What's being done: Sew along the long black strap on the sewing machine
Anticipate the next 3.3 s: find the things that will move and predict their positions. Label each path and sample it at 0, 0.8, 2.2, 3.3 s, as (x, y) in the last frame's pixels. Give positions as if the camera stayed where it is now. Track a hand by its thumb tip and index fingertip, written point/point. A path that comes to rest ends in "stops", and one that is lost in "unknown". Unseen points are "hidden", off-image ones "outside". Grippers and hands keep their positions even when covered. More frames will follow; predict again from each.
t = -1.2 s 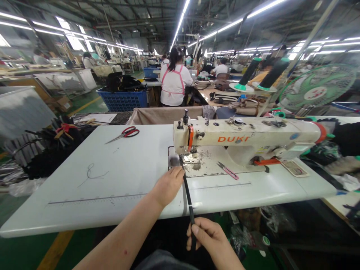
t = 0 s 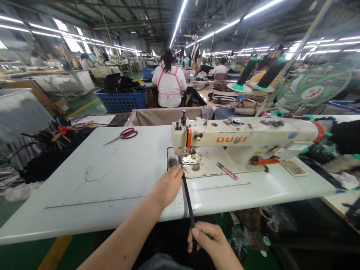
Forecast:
right hand: (190, 227)/(188, 246) (189, 227)/(185, 236) (190, 229)/(189, 250) (189, 231)/(187, 248)

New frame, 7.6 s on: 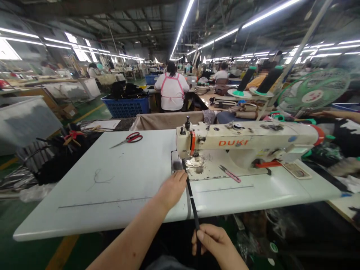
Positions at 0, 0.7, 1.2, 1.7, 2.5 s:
long black strap: (193, 204) (193, 202) (192, 199) (189, 199) (137, 185)
left hand: (185, 180)/(188, 178) (185, 181)/(188, 178) (185, 180)/(188, 175) (183, 180)/(191, 174) (144, 210)/(151, 208)
right hand: (196, 228)/(192, 244) (194, 228)/(193, 249) (195, 228)/(194, 249) (192, 228)/(192, 248) (194, 252)/(184, 253)

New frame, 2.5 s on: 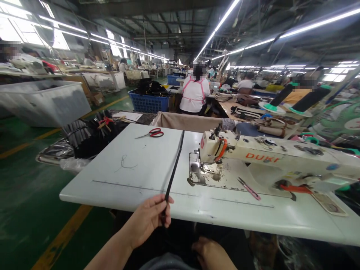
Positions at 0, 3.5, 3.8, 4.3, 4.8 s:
long black strap: (172, 178) (185, 172) stops
metal bobbin case: hidden (160, 229) (180, 200) (208, 207) (206, 193)
empty metal bobbin: hidden hidden (184, 201) (208, 197) (227, 193)
left hand: (167, 202)/(171, 202) (160, 216)/(167, 229) (177, 200)/(186, 192) (207, 213)/(212, 198) (206, 197)/(207, 189)
right hand: (201, 256)/(191, 254) (214, 185)/(214, 194) (200, 199)/(187, 205) (213, 204)/(202, 201) (230, 182)/(218, 185)

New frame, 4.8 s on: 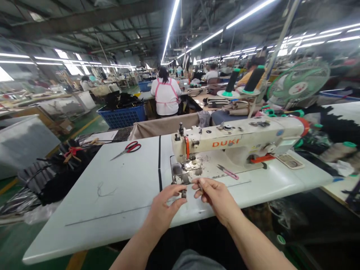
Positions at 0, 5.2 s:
right hand: (199, 177)/(194, 181) (230, 124)/(223, 125)

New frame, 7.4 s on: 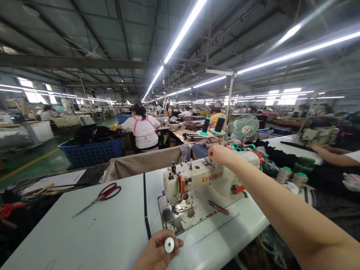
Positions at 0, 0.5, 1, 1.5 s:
silver bobbin full of black thread: (169, 245) (172, 242) (172, 238) (172, 234)
left hand: (165, 250)/(172, 239) (169, 242)/(176, 236) unknown

